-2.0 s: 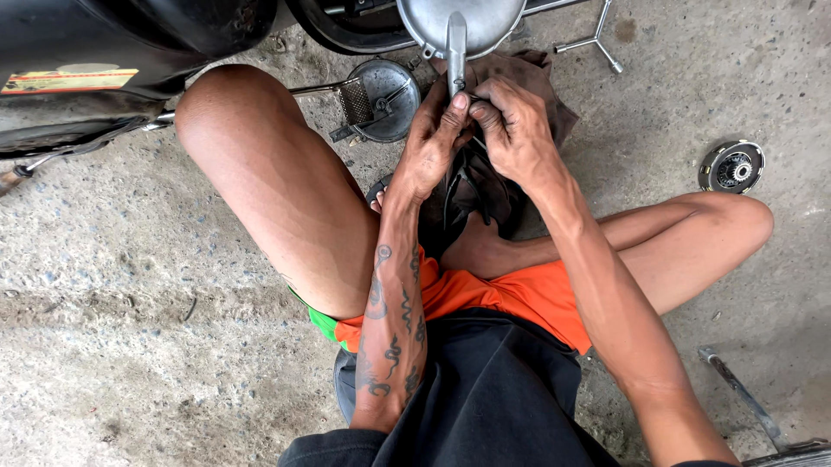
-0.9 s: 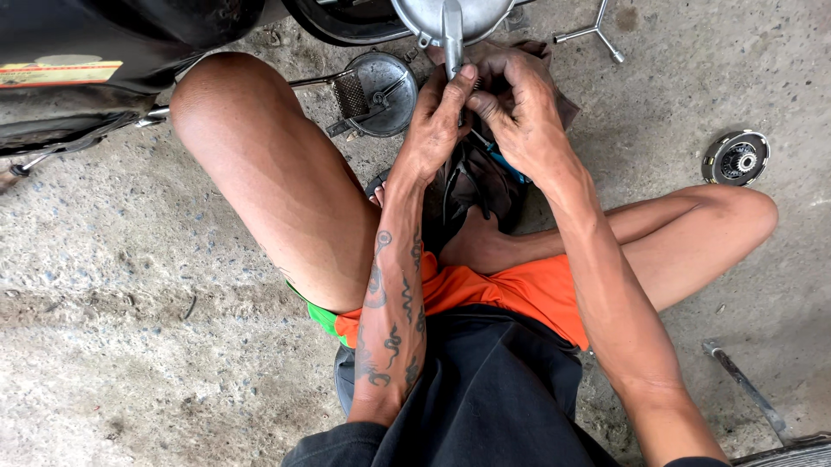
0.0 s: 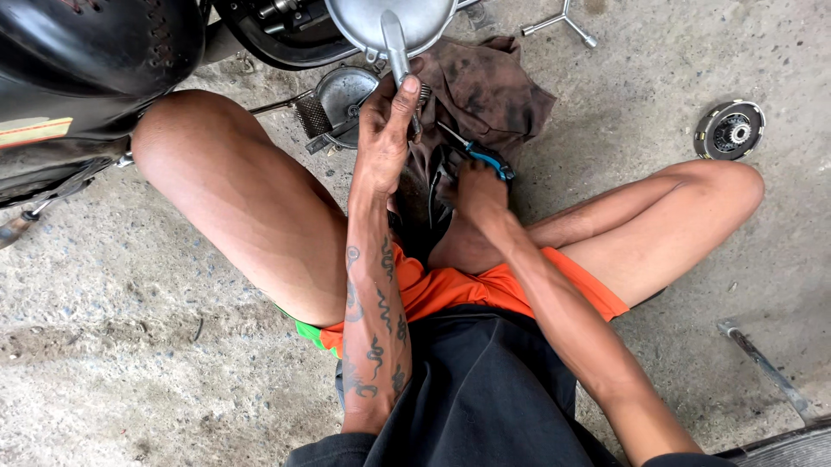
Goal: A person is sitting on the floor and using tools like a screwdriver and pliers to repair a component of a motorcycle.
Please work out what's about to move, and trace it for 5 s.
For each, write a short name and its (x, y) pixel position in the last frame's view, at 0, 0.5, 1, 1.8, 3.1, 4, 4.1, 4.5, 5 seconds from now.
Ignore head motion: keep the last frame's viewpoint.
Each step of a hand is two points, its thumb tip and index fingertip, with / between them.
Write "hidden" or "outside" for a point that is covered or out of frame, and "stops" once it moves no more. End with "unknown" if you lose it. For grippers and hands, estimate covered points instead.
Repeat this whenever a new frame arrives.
round silver clutch cover with lever: (391, 13) (383, 9) (380, 3) (378, 4) outside outside outside outside outside
small metal coil spring: (423, 95) (418, 93) (417, 91) (415, 95) (392, 99) (370, 93) (372, 91) (370, 95) (371, 99)
black-handled pliers: (439, 192) (474, 165) (452, 143) (451, 149) (481, 125) (416, 61) (420, 73) (396, 85) (389, 84)
left hand: (414, 80)/(425, 63) (410, 80)/(421, 60) (406, 79)/(420, 64) (405, 79)/(425, 69) (414, 88)/(395, 73) (391, 99)/(359, 78) (390, 99)/(360, 79) (389, 98)/(355, 75) (377, 115)/(358, 83)
right hand: (441, 189)/(460, 174) (468, 186)/(474, 184) (479, 205)/(471, 178) (480, 202)/(470, 183) (503, 177)/(506, 176) (418, 94)/(417, 105) (418, 107)/(424, 108) (406, 102)/(423, 118) (409, 102)/(427, 121)

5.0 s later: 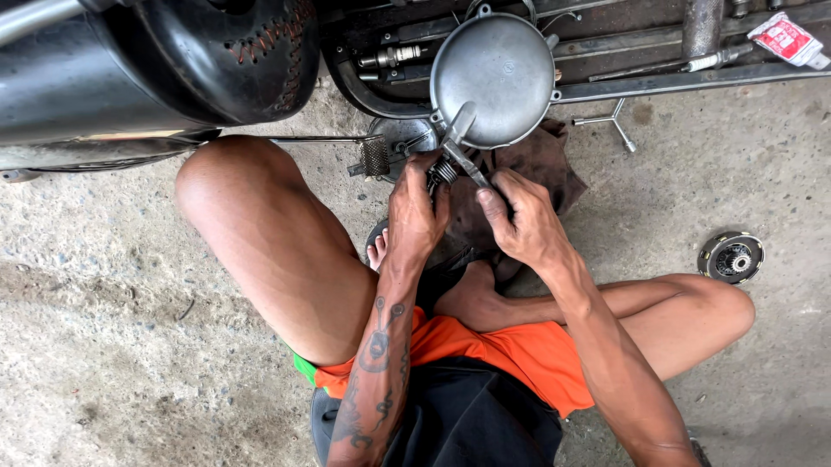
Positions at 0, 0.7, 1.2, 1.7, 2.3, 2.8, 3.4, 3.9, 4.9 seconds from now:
round silver clutch cover with lever: (492, 80) (490, 84) (510, 68) (525, 53) stops
small metal coil spring: (444, 170) (443, 170) (499, 189) (554, 215) (492, 238) (486, 234) (475, 233) hidden hidden
black-handled pliers: (473, 173) (500, 160) (534, 179) (597, 214) (547, 263) (517, 258) (506, 247) (475, 237) (470, 242)
left hand: (444, 183)/(438, 155) (447, 182)/(439, 157) (469, 157)/(458, 132) (484, 158)/(449, 129) (485, 237)/(498, 207) (487, 243)/(490, 212) (431, 215)/(484, 248) (424, 192)/(451, 211) (417, 188)/(440, 213)
right hand: (483, 190)/(491, 207) (460, 185)/(475, 182) (492, 199)/(506, 189) (544, 228)/(559, 218) (544, 275)/(533, 259) (500, 277)/(504, 278) (493, 257)/(518, 241) (476, 271)/(483, 247) (470, 271)/(479, 244)

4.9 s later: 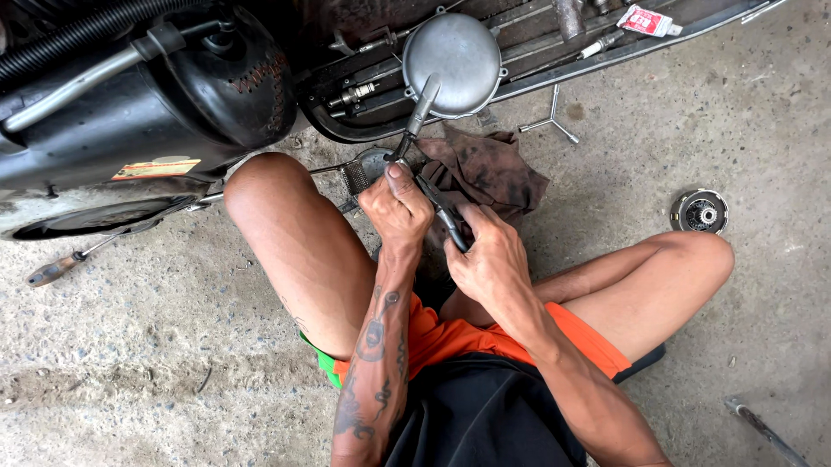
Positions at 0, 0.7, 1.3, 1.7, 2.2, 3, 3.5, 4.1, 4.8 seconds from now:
small metal coil spring: hidden (415, 177) (425, 172) (439, 177) (442, 181) hidden hidden (442, 190) (437, 197)
black-handled pliers: (444, 214) (476, 189) (454, 208) (461, 206) (462, 202) (460, 207) (450, 213) (512, 193) (522, 190)
left hand: (387, 169)/(413, 191) (395, 151)/(448, 172) (391, 176)/(443, 163) (422, 173)/(441, 167) (434, 165)/(436, 173) (424, 153)/(437, 176) (404, 161)/(423, 198) (489, 196)/(450, 180) (471, 203)/(443, 174)
right hand: (451, 237)/(452, 215) (456, 199)/(456, 202) (457, 229)/(467, 175) (457, 218)/(459, 186) (459, 221)/(473, 171) (458, 219)/(464, 196) (452, 228)/(459, 219) (491, 200)/(481, 194) (504, 209)/(517, 200)

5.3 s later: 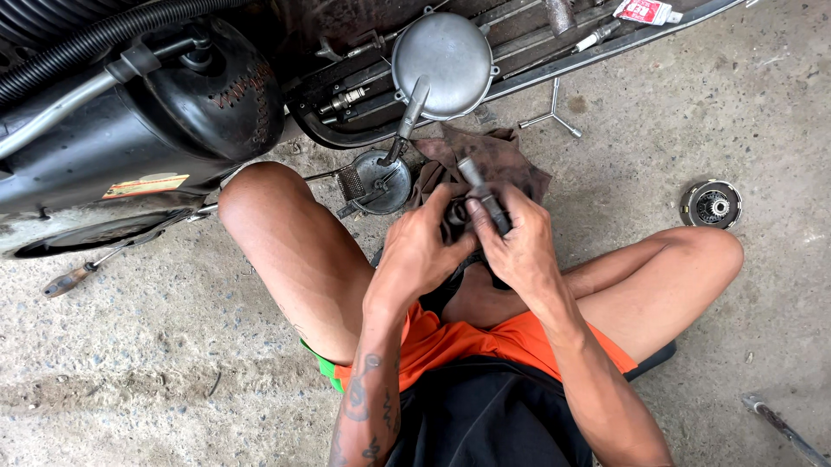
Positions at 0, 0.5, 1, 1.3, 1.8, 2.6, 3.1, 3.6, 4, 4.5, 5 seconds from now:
small metal coil spring: (438, 204) (449, 208) (437, 204) (442, 203) hidden hidden (512, 205) (489, 196) hidden hidden hidden
black-handled pliers: (484, 196) (503, 182) (483, 211) (469, 215) (467, 218) (479, 221) (533, 223) (506, 213) (487, 225) (485, 229) (483, 220)
dirty brown rag: (480, 175) (480, 175) (480, 175) (480, 175) (480, 175) (480, 175) (481, 184) (496, 185) stops
left hand: (478, 236)/(465, 203) (435, 196)/(448, 201) (428, 183)/(438, 201) (433, 182)/(441, 199) (407, 151)/(448, 205) (451, 167)/(465, 222) (448, 201)/(415, 221) (426, 194)/(462, 202) (459, 183)/(482, 201) (458, 191)/(473, 216) (455, 184)/(475, 215)
right hand: (473, 203)/(473, 195) (481, 203)/(473, 205) (474, 237)/(471, 225) (466, 238)/(466, 216) (473, 234)/(472, 211) (478, 231)/(487, 235) (520, 231)/(533, 245) (500, 224)/(506, 233) (490, 243)/(496, 244) stops

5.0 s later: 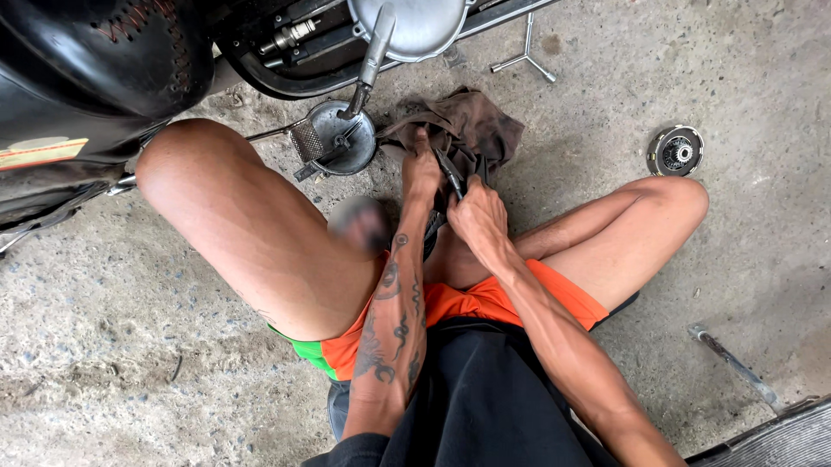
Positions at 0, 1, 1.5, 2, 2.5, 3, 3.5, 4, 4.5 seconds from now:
small metal coil spring: hidden hidden hidden hidden hidden hidden (451, 164) (488, 142) (446, 134)
black-handled pliers: (451, 174) (457, 182) (449, 181) (451, 181) (452, 192) (485, 163) (475, 143) (525, 112) (483, 124)
dirty brown rag: (461, 134) (459, 139) (457, 140) (457, 138) (459, 140) (454, 139) (451, 141) (437, 156) (437, 156)
left hand: (419, 134)/(442, 168) (398, 133)/(437, 167) (398, 127)/(427, 159) (414, 138)/(427, 159) (420, 139)/(432, 171) (413, 140)/(434, 163) (409, 143)/(417, 161) (458, 142)/(464, 139) (436, 127)/(447, 128)
right hand: (455, 196)/(467, 198) (448, 200)/(466, 187) (455, 204)/(466, 191) (456, 199)/(468, 198) (449, 211)/(452, 214) (474, 177)/(475, 184) (463, 161)/(467, 171) (501, 127)/(496, 127) (469, 147)/(468, 149)

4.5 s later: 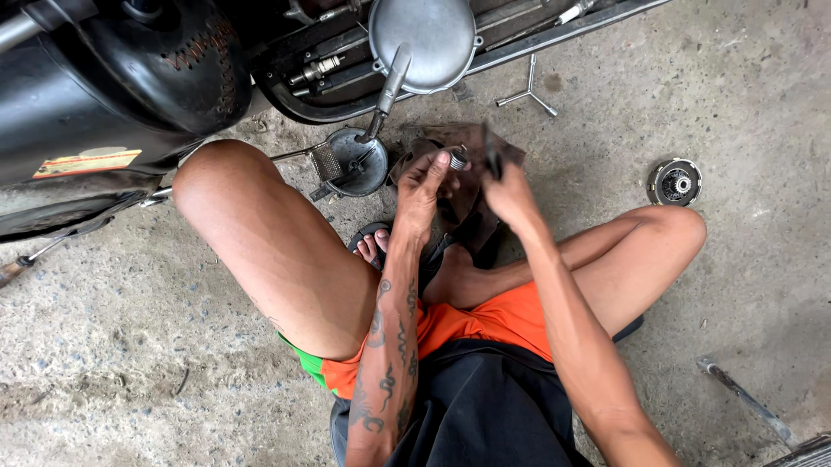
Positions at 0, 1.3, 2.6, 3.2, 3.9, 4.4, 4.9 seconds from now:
round silver clutch cover with lever: (422, 40) (416, 33) (406, 31) (402, 25) (422, 29) (412, 25) (411, 25)
small metal coil spring: (457, 158) (395, 98) (369, 103) (377, 103) (393, 100) (390, 101) hidden
left hand: (448, 152)/(457, 154) (384, 136)/(377, 115) (370, 117)/(373, 101) (371, 102)/(381, 95) (391, 99)/(400, 104) (390, 86)/(403, 100) (393, 83)/(404, 115)
right hand: (478, 172)/(477, 174) (404, 107)/(395, 101) (374, 101)/(378, 110) (391, 104)/(386, 120) (392, 99)/(390, 122) (384, 94)/(383, 109) (394, 101)/(395, 113)

